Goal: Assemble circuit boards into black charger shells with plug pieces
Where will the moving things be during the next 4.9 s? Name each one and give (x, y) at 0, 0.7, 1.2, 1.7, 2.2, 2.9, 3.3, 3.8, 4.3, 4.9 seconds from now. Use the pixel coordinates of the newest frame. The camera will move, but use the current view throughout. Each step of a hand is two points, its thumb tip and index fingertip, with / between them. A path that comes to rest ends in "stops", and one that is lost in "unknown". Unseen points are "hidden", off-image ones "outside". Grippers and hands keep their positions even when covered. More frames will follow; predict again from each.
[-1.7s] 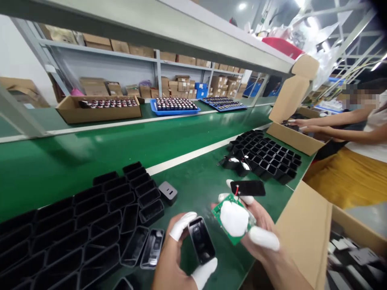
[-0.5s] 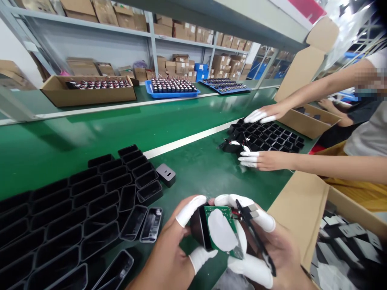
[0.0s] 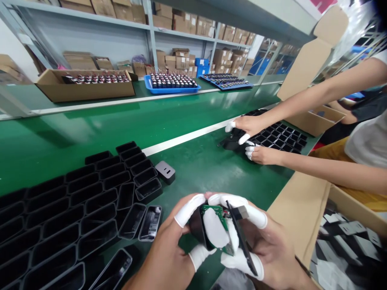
black charger shell: (200, 226) (200, 226) (199, 226) (202, 230) (203, 228) (204, 231) (200, 232) (204, 235) (200, 225) (200, 229)
green circuit board with plug piece: (216, 228) (214, 226) (213, 226) (212, 230) (214, 232) (215, 235) (214, 232) (231, 234) (222, 231) (220, 233)
left hand: (210, 240)/(208, 200) (212, 239)/(211, 200) (208, 239)/(208, 200) (212, 248)/(213, 203) (218, 251)/(209, 203) (216, 250)/(213, 210) (212, 251)/(218, 209) (211, 257)/(212, 214) (217, 246)/(206, 203) (217, 249)/(212, 205)
right hand: (223, 260)/(224, 208) (219, 259)/(220, 204) (218, 261)/(223, 204) (220, 275)/(218, 196) (221, 246)/(217, 203) (222, 249)/(215, 202) (214, 263)/(208, 211) (249, 275)/(241, 217) (233, 273)/(234, 210) (235, 269)/(232, 213)

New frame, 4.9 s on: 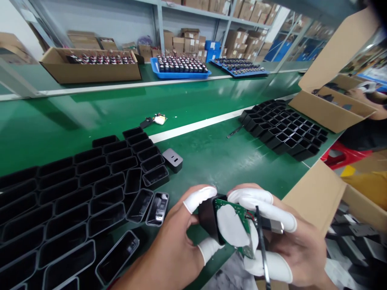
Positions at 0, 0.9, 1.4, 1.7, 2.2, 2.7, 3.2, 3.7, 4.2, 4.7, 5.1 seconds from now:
left hand: (226, 240)/(224, 197) (233, 239)/(221, 197) (229, 239)/(225, 198) (235, 238)/(224, 198) (224, 236)/(228, 196) (229, 247)/(226, 203) (225, 243)/(222, 199) (230, 240)/(217, 193) (230, 246)/(217, 194) (207, 190)/(213, 192) (208, 189)/(213, 193)
right hand: (248, 264)/(251, 207) (247, 273)/(249, 207) (249, 269)/(247, 208) (252, 271)/(247, 208) (251, 269)/(246, 209) (249, 260)/(241, 206) (246, 262)/(239, 206) (249, 263)/(241, 210) (248, 265)/(242, 208) (246, 260)/(241, 208) (244, 263)/(241, 209)

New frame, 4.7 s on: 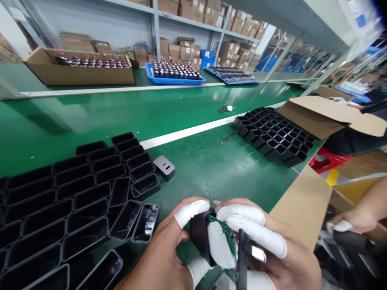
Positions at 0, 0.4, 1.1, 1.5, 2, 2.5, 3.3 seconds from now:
black charger shell: (200, 236) (200, 236) (200, 237) (198, 230) (195, 228) (198, 225) (199, 223)
green circuit board with plug piece: (221, 245) (221, 245) (221, 245) (210, 235) (199, 228) (203, 225) (203, 223)
left hand: (200, 200)/(206, 202) (200, 200)/(206, 203) (201, 201)/(207, 203) (218, 260)/(213, 207) (219, 242)/(204, 206) (206, 233)/(203, 206) (206, 232)/(199, 200)
right hand: (239, 282)/(233, 224) (238, 286)/(234, 224) (237, 285)/(230, 223) (214, 279)/(210, 202) (205, 228)/(201, 196) (204, 225)/(199, 199) (211, 219)/(207, 199)

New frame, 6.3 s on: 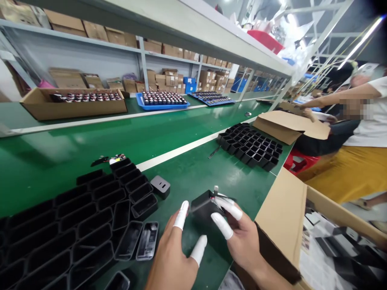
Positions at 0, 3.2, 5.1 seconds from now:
black charger shell: (204, 211) (219, 168) (222, 155)
green circuit board with plug piece: (215, 201) (219, 164) (225, 153)
green circuit board with plug piece: (117, 160) (117, 160) (201, 124)
left hand: (194, 233)/(186, 205) (170, 197)/(179, 190) unknown
right hand: (214, 214)/(213, 201) (217, 171)/(218, 160) (202, 131)/(201, 127)

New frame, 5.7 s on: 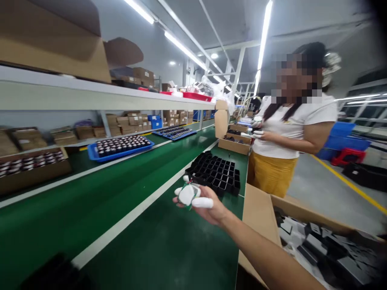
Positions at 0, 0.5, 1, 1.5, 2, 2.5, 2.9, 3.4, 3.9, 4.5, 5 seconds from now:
green circuit board with plug piece: (187, 195) (195, 227) (190, 271) (187, 274) (177, 283) outside (183, 287) outside outside outside outside
right hand: (192, 201)/(184, 184) (203, 217)/(190, 214) (200, 279)/(195, 217) (204, 240)/(189, 235) (201, 273)/(187, 239) outside/(190, 261) (196, 287)/(190, 248) outside/(198, 271) outside outside outside

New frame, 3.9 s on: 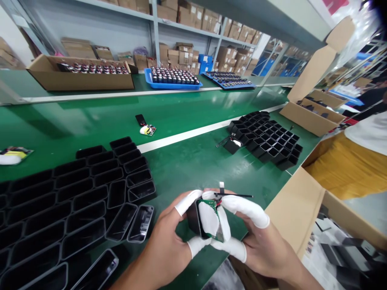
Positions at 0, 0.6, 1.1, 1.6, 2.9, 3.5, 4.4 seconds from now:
green circuit board with plug piece: (210, 219) (211, 220) (209, 220) (207, 220) (208, 219) (207, 218) (205, 209)
right hand: (216, 245)/(223, 202) (218, 242)/(223, 202) (216, 243)/(222, 203) (210, 238)/(203, 206) (212, 239)/(212, 209) (217, 234)/(214, 199) (207, 210)/(201, 196)

